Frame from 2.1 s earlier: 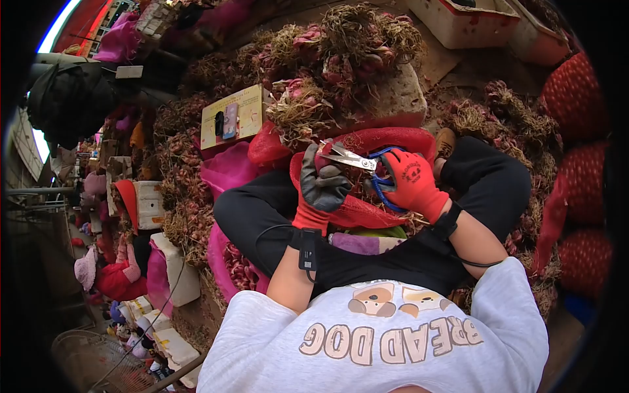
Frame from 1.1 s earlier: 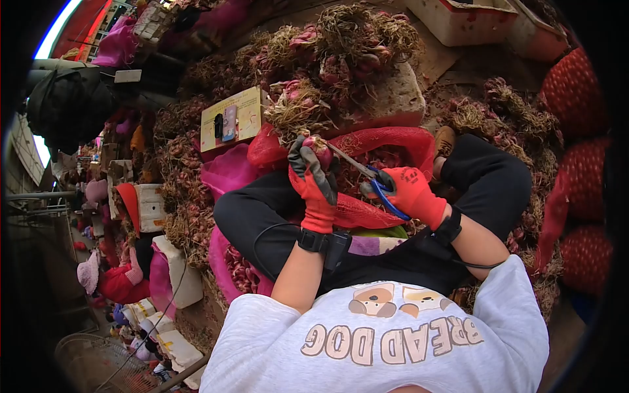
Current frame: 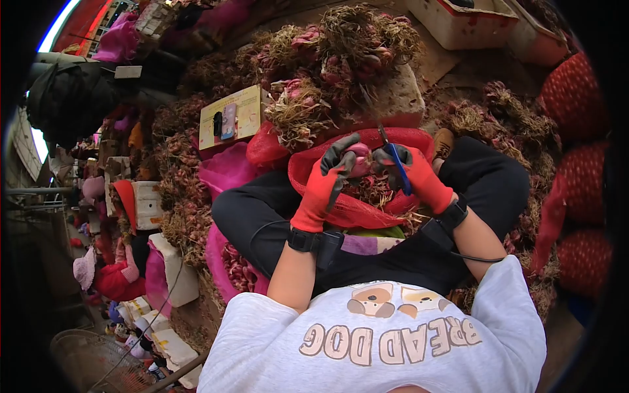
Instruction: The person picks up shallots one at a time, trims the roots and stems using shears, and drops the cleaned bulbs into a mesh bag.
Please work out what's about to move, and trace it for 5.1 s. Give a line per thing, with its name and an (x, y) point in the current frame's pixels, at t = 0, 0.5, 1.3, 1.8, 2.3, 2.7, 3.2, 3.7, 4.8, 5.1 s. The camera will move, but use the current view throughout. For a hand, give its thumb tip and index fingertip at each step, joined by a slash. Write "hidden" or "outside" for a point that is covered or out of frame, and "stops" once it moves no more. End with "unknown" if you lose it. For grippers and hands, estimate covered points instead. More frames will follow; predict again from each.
blue-handled shears: (390, 149) (392, 135) (422, 113) (397, 139) (387, 145) (388, 143) (408, 127) (390, 139) (378, 164) (382, 162)
purple shallot: (358, 157) (362, 155) (399, 150) (372, 162) (375, 168) (368, 166) (384, 155) (366, 161) (324, 156) (318, 151)
left hand: (349, 155)/(353, 140) (356, 164)/(352, 144) (359, 185)/(357, 170) (369, 172)/(369, 153) (378, 181)/(372, 162) (370, 170)/(368, 162) (383, 190)/(382, 181) (369, 162)/(376, 160) (313, 144)/(318, 154) (299, 145)/(311, 146)
right hand: (382, 164)/(377, 159) (383, 161)/(380, 150) (406, 137)/(395, 130) (388, 150)/(381, 144) (384, 158)/(380, 154) (381, 156)/(377, 155) (399, 139)/(395, 138) (384, 154)/(380, 152) (403, 177)/(400, 159) (387, 182)/(391, 165)

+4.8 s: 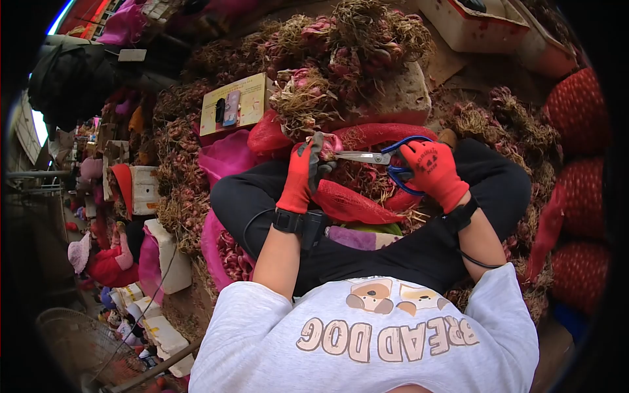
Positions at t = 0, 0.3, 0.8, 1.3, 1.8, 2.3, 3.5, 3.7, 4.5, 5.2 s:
blue-handled shears: (383, 158) (388, 157) (387, 154) (397, 134) (396, 138) (399, 146) (394, 141) (393, 141) (382, 150) (385, 142)
purple shallot: (329, 146) (323, 141) (332, 138) (353, 146) (359, 155) (374, 160) (366, 163) (367, 165) (222, 206) hidden
left hand: (318, 134)/(323, 145) (304, 134)/(316, 136) (328, 152)/(323, 128) (348, 166)/(349, 155) (341, 167)/(343, 150) (366, 167)/(365, 145) (362, 175)/(362, 148) (359, 174)/(361, 147) (223, 216)/(214, 200) (231, 171)/(227, 158)
right hand: (407, 173)/(406, 155) (392, 177)/(397, 160) (386, 174)/(389, 163) (394, 157)/(385, 153) (389, 158)/(386, 153) (387, 161)/(385, 153) (389, 160)/(382, 158) (389, 163)/(381, 161) (379, 167)/(373, 168) (386, 162)/(393, 147)

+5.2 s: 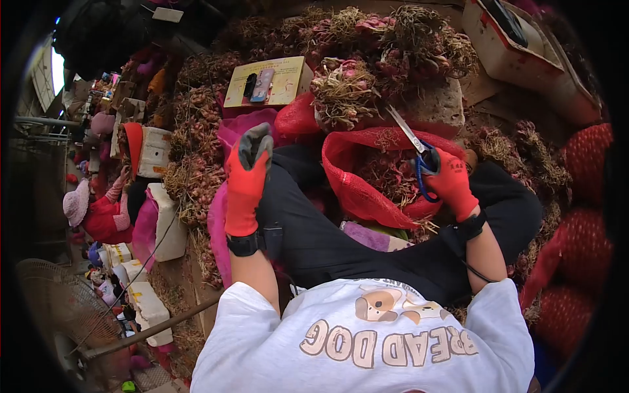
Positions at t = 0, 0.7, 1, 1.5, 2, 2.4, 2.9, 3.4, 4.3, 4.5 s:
blue-handled shears: (422, 149) (446, 129) (444, 132) (445, 133) (436, 139) (419, 154) (428, 154) (426, 150) (471, 102) (436, 158)
purple shallot: hidden hidden (335, 63) (322, 36) (414, 149) (402, 156) (407, 162) (393, 166) (379, 151) (378, 152)
left hand: (269, 144)/(266, 130) (339, 48)/(336, 43) (330, 69)/(332, 59) (308, 40)/(313, 41) (404, 179)/(408, 165) (396, 159)/(400, 154) (396, 172)/(399, 158) (391, 174)/(393, 162) (374, 157)/(374, 144) (371, 158)/(371, 147)
right hand: (420, 169)/(428, 155) (448, 147)/(460, 139) (445, 151)/(457, 141) (446, 154)/(457, 141) (430, 161)/(426, 153) (417, 174)/(420, 157) (424, 168)/(417, 166) (421, 165)/(420, 161) (461, 119)/(464, 107) (429, 183)/(437, 160)

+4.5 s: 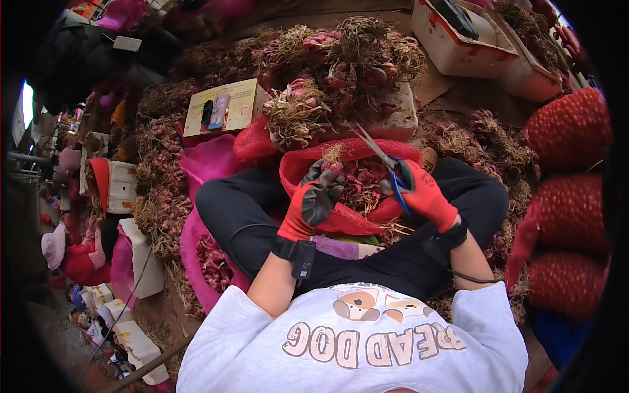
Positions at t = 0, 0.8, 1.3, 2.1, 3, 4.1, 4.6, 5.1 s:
blue-handled shears: (389, 163) (371, 187) (378, 186) (378, 185) (395, 167) (402, 149) (377, 169) (393, 163)
purple shallot: (332, 165) (335, 176) (335, 173) (328, 168) hidden (383, 162) (370, 172) (373, 180)
left hand: (327, 172)/(325, 161) (334, 184)/(334, 167) (333, 184)/(330, 163) (333, 179)/(321, 156) (369, 180)/(373, 168) (376, 176)/(367, 156) (364, 175)/(369, 170) (365, 179)/(372, 172)
right hand: (385, 188)/(391, 165) (368, 211)/(376, 188) (375, 205)/(382, 196) (376, 201)/(380, 193) (391, 188)/(391, 184) (397, 161)/(388, 158) (379, 179)/(380, 165) (382, 173)/(380, 167)

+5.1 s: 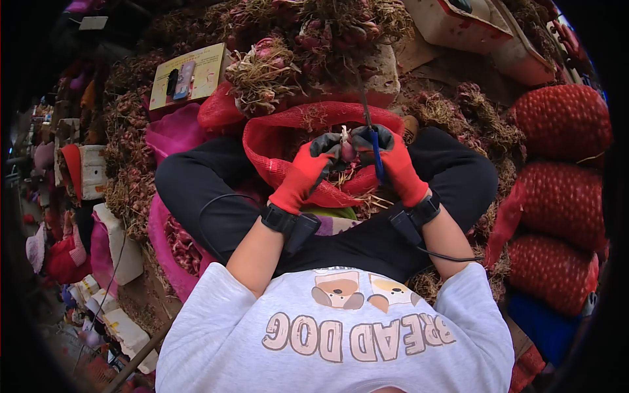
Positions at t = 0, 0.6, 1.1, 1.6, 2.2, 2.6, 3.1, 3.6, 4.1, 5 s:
blue-handled shears: (371, 132) (372, 126) (376, 122) (381, 121) (357, 133) (365, 134) (376, 125) (346, 149) (363, 133) (350, 143)
purple shallot: (347, 150) (349, 150) (339, 142) (351, 144) (306, 136) (316, 139) (342, 152) (306, 134) (337, 150) (329, 170)
left hand: (337, 149)/(346, 141) (352, 169)/(346, 145) (342, 153)/(342, 133) (341, 150)/(347, 141) (292, 142)/(304, 135) (300, 141)/(313, 136) (338, 151)/(343, 140) (309, 138)/(308, 126) (335, 161)/(334, 143) (331, 175)/(335, 149)
right hand: (358, 143)/(355, 136) (355, 146)/(358, 135) (366, 137)/(364, 132) (370, 140)/(364, 131) (349, 154)/(354, 136) (351, 145)/(351, 127) (365, 152)/(360, 142) (350, 169)/(360, 150) (350, 149)/(347, 152) (337, 162)/(339, 153)

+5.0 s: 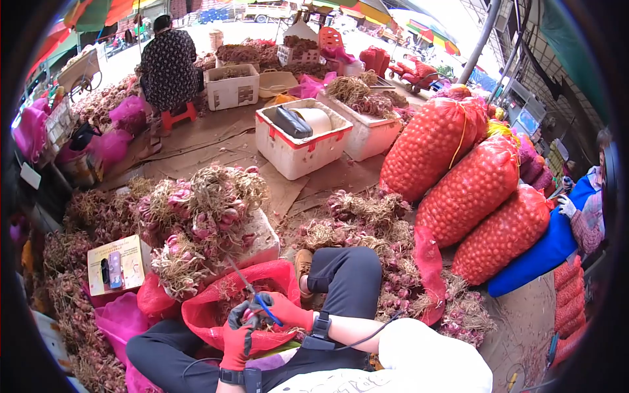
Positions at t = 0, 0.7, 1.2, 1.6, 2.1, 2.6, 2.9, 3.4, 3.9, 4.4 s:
blue-handled shears: (257, 296) (248, 324) (231, 314) (229, 320) (230, 314) (241, 303) (251, 325) stops
purple shallot: (252, 318) (202, 320) (227, 331) (226, 332) (227, 331) (218, 323) (209, 318) stops
left hand: (254, 321)/(248, 304) (200, 327)/(196, 314) (236, 334)/(231, 321) (236, 337)/(231, 326) (232, 332)/(227, 321) (217, 326)/(214, 313) (208, 325)/(206, 315) (213, 326)/(211, 319) (213, 324)/(207, 313) (214, 323)/(207, 313)
right hand: (254, 311)/(253, 305) (247, 339)/(255, 326) (233, 330)/(232, 322) (239, 331)/(234, 319) (232, 328)/(232, 322) (235, 316)/(235, 319) (249, 340)/(255, 325) (248, 338)/(259, 324) stops

